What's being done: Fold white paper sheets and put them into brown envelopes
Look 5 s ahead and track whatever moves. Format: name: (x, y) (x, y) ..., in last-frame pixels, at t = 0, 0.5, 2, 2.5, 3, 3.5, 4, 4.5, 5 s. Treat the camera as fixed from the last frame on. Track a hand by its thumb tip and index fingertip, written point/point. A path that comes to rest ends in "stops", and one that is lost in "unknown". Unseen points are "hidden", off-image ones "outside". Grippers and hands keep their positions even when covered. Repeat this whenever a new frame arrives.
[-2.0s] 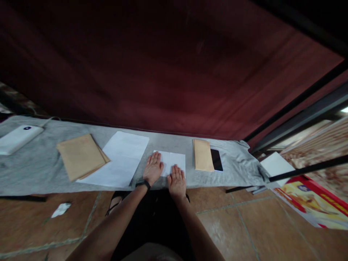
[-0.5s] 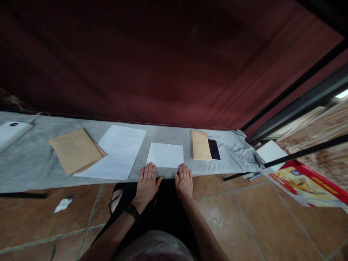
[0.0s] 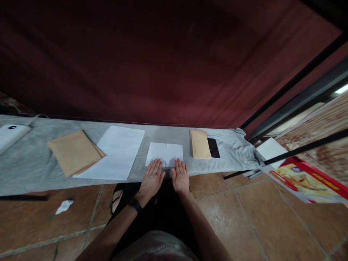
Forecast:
left hand: (164, 174)/(163, 162) (165, 168)/(162, 158) (160, 161)/(158, 152) (159, 161)/(157, 152) (164, 156)/(163, 148) (157, 155)/(153, 147) (167, 155)/(170, 148) (166, 153)/(169, 146) (163, 152)/(162, 144)
right hand: (173, 170)/(175, 162) (170, 167)/(173, 158) (172, 160)/(176, 152) (174, 159)/(176, 152) (168, 154)/(169, 148) (175, 154)/(181, 148) (170, 153)/(169, 148) (171, 152)/(172, 146) (175, 152)/(179, 145)

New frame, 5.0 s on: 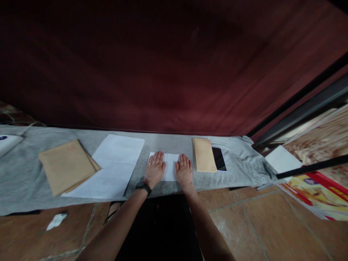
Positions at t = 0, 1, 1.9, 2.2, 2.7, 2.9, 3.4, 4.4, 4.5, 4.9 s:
left hand: (164, 164)/(163, 154) (161, 180)/(161, 169) (157, 184)/(152, 171) (163, 191)/(163, 176) (162, 191)/(160, 178) (160, 190)/(157, 176) (165, 178)/(167, 168) (162, 191)/(165, 179) (161, 191)/(164, 179) (166, 172)/(167, 162)
right hand: (177, 164)/(181, 156) (176, 166)/(180, 157) (177, 185)/(180, 174) (173, 188)/(176, 175) (175, 190)/(176, 178) (177, 189)/(178, 177) (167, 177)/(167, 169) (171, 174)/(171, 164) stops

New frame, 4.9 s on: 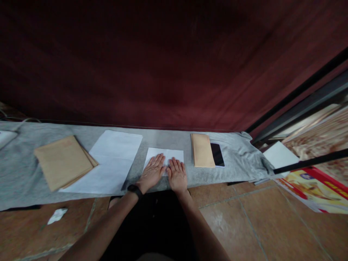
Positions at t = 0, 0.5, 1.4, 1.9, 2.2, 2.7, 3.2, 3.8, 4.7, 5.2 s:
left hand: (164, 168)/(165, 158) (162, 163)/(163, 154) (161, 163)/(163, 154) (161, 163)/(163, 154) (161, 163)/(163, 154) (161, 163)/(163, 154) (172, 166)/(171, 155) (163, 161)/(158, 151) (153, 180)/(145, 168) (148, 178)/(146, 169)
right hand: (168, 169)/(169, 160) (168, 169)/(169, 160) (172, 160)/(178, 152) (180, 168)/(185, 159) (168, 176)/(170, 165) (171, 180)/(174, 169) stops

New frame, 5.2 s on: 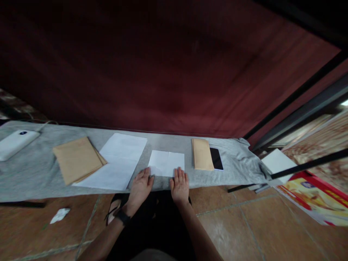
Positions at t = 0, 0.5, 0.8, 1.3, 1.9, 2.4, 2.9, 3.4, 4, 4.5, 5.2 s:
folded white paper sheet: (166, 163) (166, 163) (165, 162) (157, 171) (161, 173) (164, 169) (166, 165) stops
right hand: (172, 180)/(175, 170) (173, 180)/(175, 170) (169, 181)/(170, 168) (170, 182)/(161, 174) (175, 186)/(166, 179) (176, 182)/(172, 180) (177, 176)/(175, 175) (178, 174)/(180, 166) (168, 178)/(167, 169) (166, 182)/(166, 171) (174, 184)/(175, 174)

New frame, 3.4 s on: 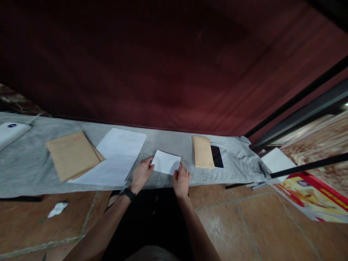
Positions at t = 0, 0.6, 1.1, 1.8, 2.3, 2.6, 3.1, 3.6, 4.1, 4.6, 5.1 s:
left hand: (153, 165)/(153, 159) (156, 166)/(158, 160) (171, 181)/(169, 167) (164, 182)/(162, 167) (159, 180)/(161, 169) (158, 178)/(159, 166) (169, 168)/(169, 159) (165, 165)/(161, 155) (163, 166)/(159, 155) (159, 167)/(160, 156) (162, 166)/(161, 156)
right hand: (178, 172)/(180, 163) (168, 175)/(167, 166) (165, 180)/(166, 168) (173, 182)/(175, 171) (159, 175)/(161, 166) (161, 175)/(164, 165) (163, 177)/(164, 165) (165, 173)/(167, 164) (172, 171)/(177, 163) (159, 165)/(162, 158) (165, 165)/(170, 157)

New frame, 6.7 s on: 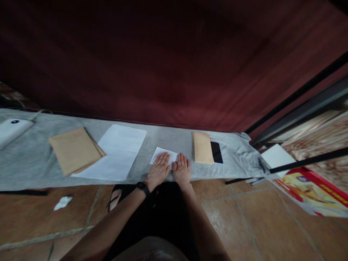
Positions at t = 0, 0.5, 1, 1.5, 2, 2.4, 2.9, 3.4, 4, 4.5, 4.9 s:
left hand: (169, 166)/(169, 156) (168, 164)/(165, 153) (164, 163)/(164, 153) (160, 163)/(157, 154) (161, 167)/(161, 158) (173, 181)/(175, 170) (175, 177)/(177, 166) (176, 171)/(178, 160) (174, 163)/(175, 154) (165, 164)/(165, 154) (164, 164)/(165, 154)
right hand: (175, 163)/(178, 155) (175, 163)/(178, 155) (168, 165)/(168, 157) (176, 166)/(178, 157) (177, 166)/(178, 157) (179, 166)/(178, 158) (178, 166)/(178, 158) (179, 168)/(178, 159) (178, 166)/(178, 158) (175, 167)/(174, 159) (170, 166)/(170, 158)

